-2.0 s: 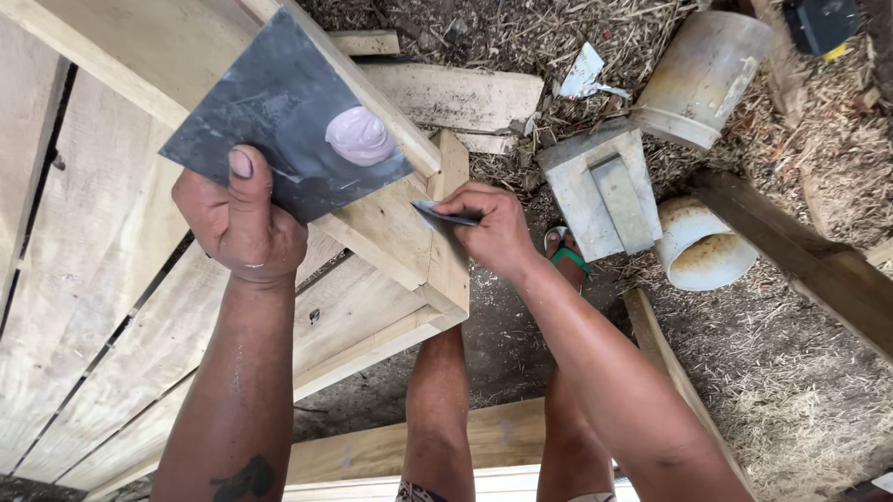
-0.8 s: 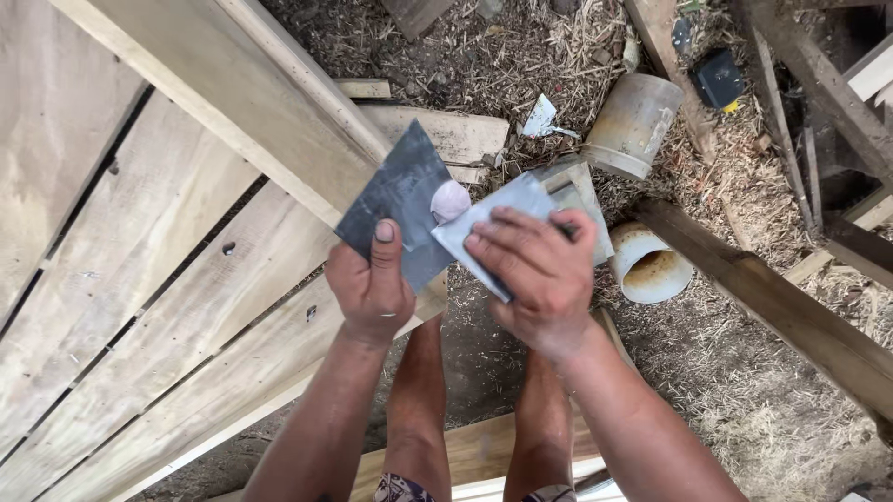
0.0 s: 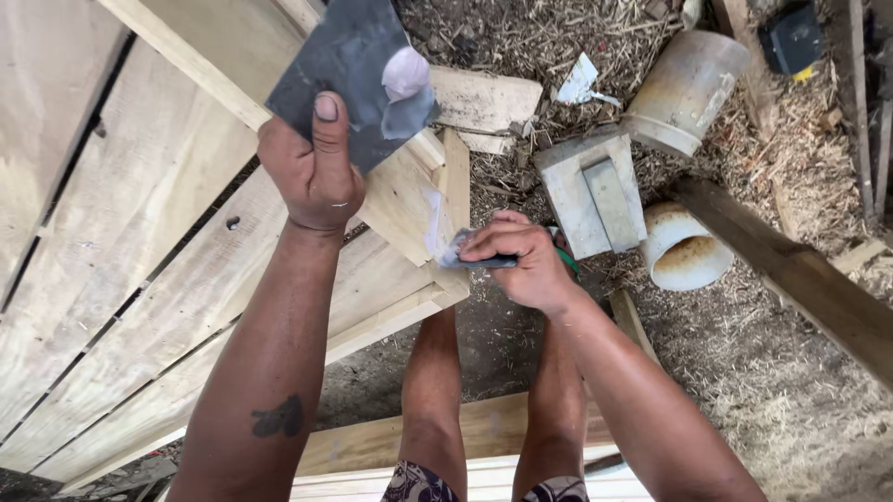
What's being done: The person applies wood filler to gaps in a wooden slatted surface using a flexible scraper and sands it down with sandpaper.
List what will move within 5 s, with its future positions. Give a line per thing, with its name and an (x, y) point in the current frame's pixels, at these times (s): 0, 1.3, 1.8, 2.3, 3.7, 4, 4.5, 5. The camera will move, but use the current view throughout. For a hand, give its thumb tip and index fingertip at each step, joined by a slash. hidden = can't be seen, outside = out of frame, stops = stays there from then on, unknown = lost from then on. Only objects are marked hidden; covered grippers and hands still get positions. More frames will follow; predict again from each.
large metal scraper plate with pink filler: (356, 81) (349, 91) (348, 100) hidden (314, 381) (284, 385) (288, 418) (391, 409)
small flexible metal scraper: (474, 254) (465, 199) (476, 255) (487, 301) (404, 413) (387, 407) (423, 426) (468, 381)
right hand: (486, 265)/(464, 259) (477, 214)/(457, 209) (477, 267)/(463, 266) (498, 308)/(477, 300) (417, 425)/(389, 403) (400, 408)/(367, 398) (439, 436)/(415, 421) (456, 393)/(454, 348)

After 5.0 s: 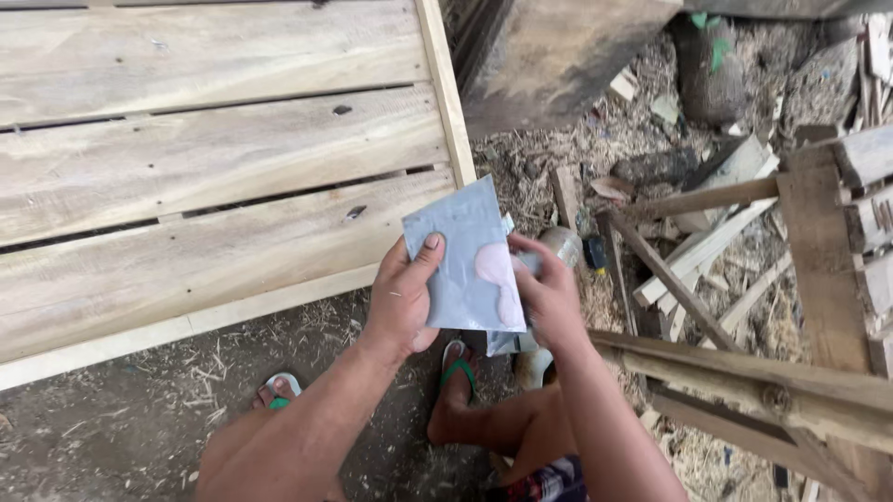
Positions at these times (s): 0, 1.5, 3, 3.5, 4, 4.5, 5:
large metal scraper plate with pink filler: (465, 258) (381, 204) (371, 203) (366, 198) (363, 192) (378, 204) (395, 208)
small flexible metal scraper: (522, 262) (492, 217) (493, 231) (476, 236) (496, 228) (529, 216) (509, 262)
left hand: (435, 244)/(451, 233) (356, 202)/(369, 194) (343, 201)/(356, 192) (335, 198)/(348, 186) (332, 192)/(354, 181) (342, 204)/(357, 184) (369, 215)/(377, 194)
right hand: (517, 262)/(512, 238) (509, 239)/(483, 218) (493, 250)/(486, 224) (498, 245)/(476, 234) (467, 237)/(471, 231) (522, 230)/(514, 204) (515, 285)/(484, 257)

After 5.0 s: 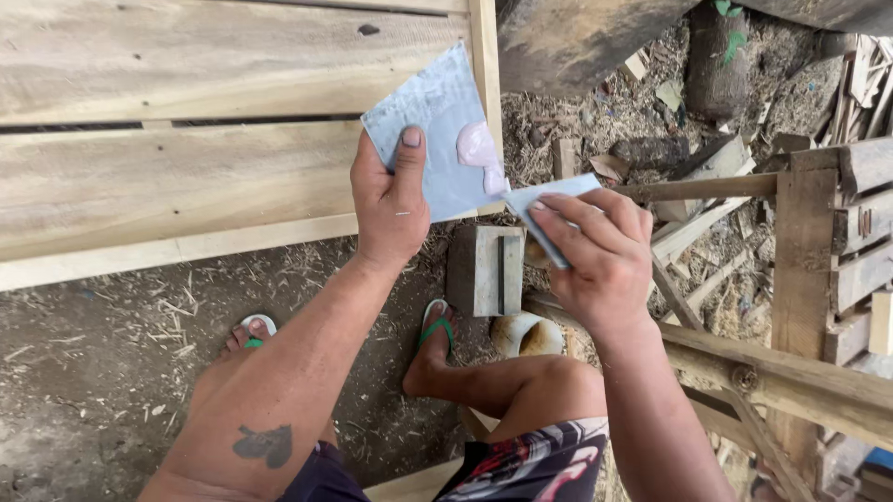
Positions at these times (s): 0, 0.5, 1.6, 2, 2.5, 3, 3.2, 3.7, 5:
large metal scraper plate with pink filler: (438, 137) (434, 129) (419, 124) (346, 114) (345, 110) (357, 114) (362, 120) (370, 123) (385, 128)
small flexible metal scraper: (555, 212) (514, 210) hidden hidden (497, 213) (494, 220) (507, 224) (498, 205) (523, 197)
left hand: (411, 139)/(417, 118) (406, 134)/(410, 113) (390, 120)/(399, 100) (282, 92)/(292, 81) (272, 94)/(278, 70) (294, 97)/(303, 73) (302, 98)/(311, 73) (310, 97)/(324, 75) (332, 110)/(340, 83)
right hand: (555, 237)/(532, 202) (526, 236)/(501, 207) (508, 188)/(518, 182) (483, 176)/(488, 180) (516, 220)/(490, 200) (505, 249)/(485, 215) (507, 244)/(486, 212) (506, 229)/(506, 196) (522, 239)/(499, 217)

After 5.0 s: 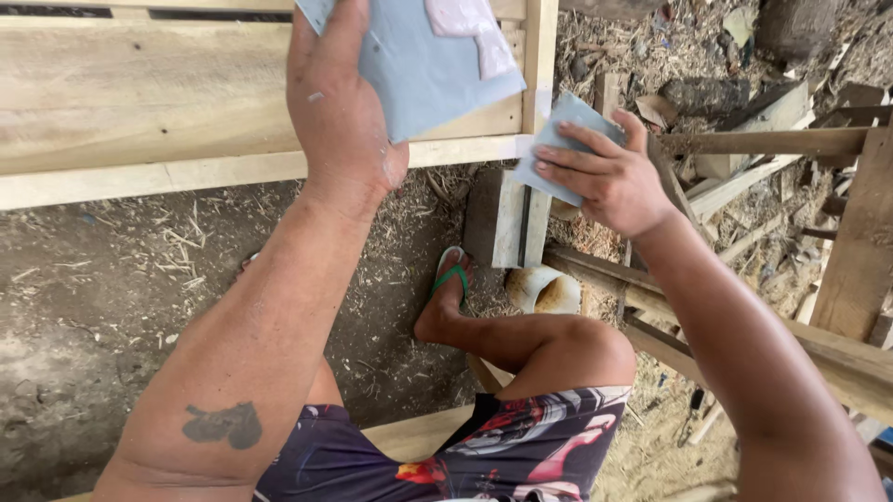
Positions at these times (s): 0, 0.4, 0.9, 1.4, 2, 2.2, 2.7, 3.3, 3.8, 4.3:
large metal scraper plate with pink filler: (419, 45) (495, 87) (541, 201) (509, 147) (455, 82) (436, 79) (418, 69) (432, 76) (434, 76) (441, 73)
small flexible metal scraper: (569, 146) (608, 177) (671, 182) (604, 239) (481, 222) (444, 202) (421, 178) (447, 170) (450, 174) (461, 186)
left hand: (353, 13)/outside (464, 90)/(465, 52) (524, 159)/(541, 130) (498, 129)/(502, 106) (433, 85)/(424, 51) (404, 74)/(395, 45) (376, 63)/(369, 28) (403, 62)/(395, 24) (405, 61)/(397, 25) (414, 54)/(407, 26)
right hand: (561, 196)/(539, 168) (589, 207)/(615, 174) (765, 124)/(683, 62) (578, 231)/(587, 203) (484, 228)/(492, 211) (452, 207)/(456, 196) (424, 180)/(433, 168) (481, 164)/(474, 157) (473, 173)/(466, 163) (489, 188)/(483, 179)

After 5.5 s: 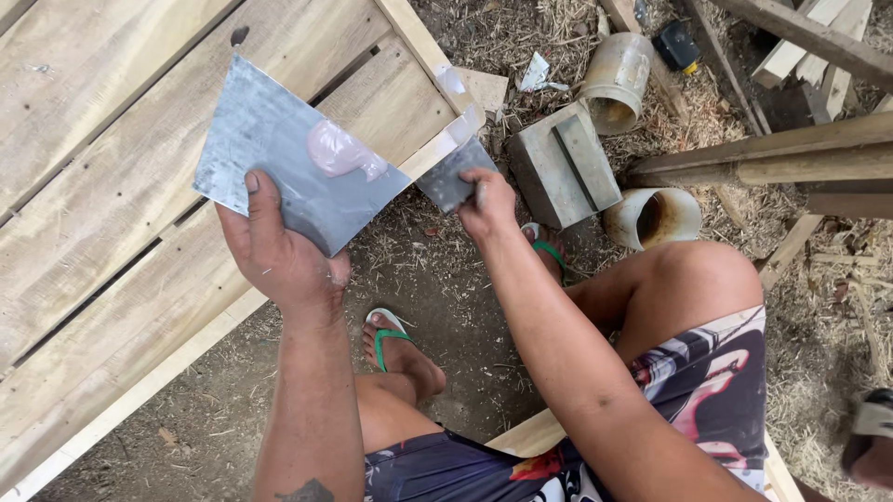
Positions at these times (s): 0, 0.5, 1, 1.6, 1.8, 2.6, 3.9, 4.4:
large metal scraper plate with pink filler: (293, 156) (351, 163) (363, 165) (300, 155) (303, 153) (297, 153) (314, 135) (374, 167)
small flexible metal scraper: (455, 176) (513, 183) (525, 212) (478, 165) (448, 179) (471, 166) (462, 166) (517, 197)
left hand: (249, 176)/(239, 141) (316, 178)/(305, 141) (336, 179)/(330, 142) (273, 190)/(262, 161) (274, 187)/(264, 161) (261, 176)/(253, 147) (277, 158)/(264, 130) (339, 184)/(325, 142)
right hand: (468, 175)/(468, 170) (520, 205)/(526, 169) (533, 233)/(501, 205) (474, 183)/(486, 152) (442, 198)/(459, 167) (465, 174)/(480, 148) (470, 176)/(475, 146) (517, 225)/(510, 181)

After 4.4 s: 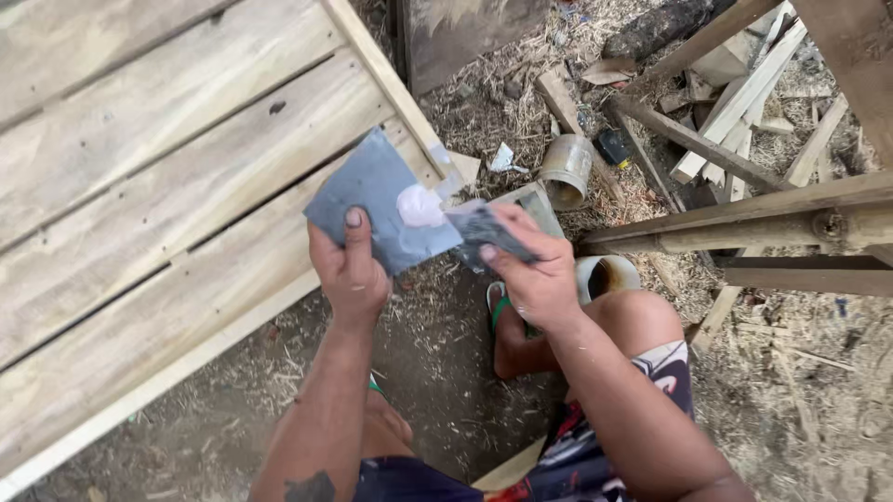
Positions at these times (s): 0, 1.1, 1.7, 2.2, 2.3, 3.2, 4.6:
large metal scraper plate with pink filler: (381, 205) (418, 214) (344, 194) (319, 223) (317, 223) (329, 215) (326, 217)
small flexible metal scraper: (488, 234) (522, 246) (532, 185) (475, 172) (477, 177) (469, 176) (447, 171)
left hand: (354, 214)/(344, 185) (397, 217)/(398, 192) (312, 194)/(318, 175) (294, 216)/(304, 206) (290, 217)/(301, 208) (308, 200)/(335, 222) (304, 203)/(334, 230)
right hand: (488, 257)/(484, 221) (534, 269)/(511, 251) (530, 187)/(523, 169) (475, 181)/(468, 166) (475, 185)/(470, 173) (468, 196)/(470, 181) (456, 184)/(436, 172)

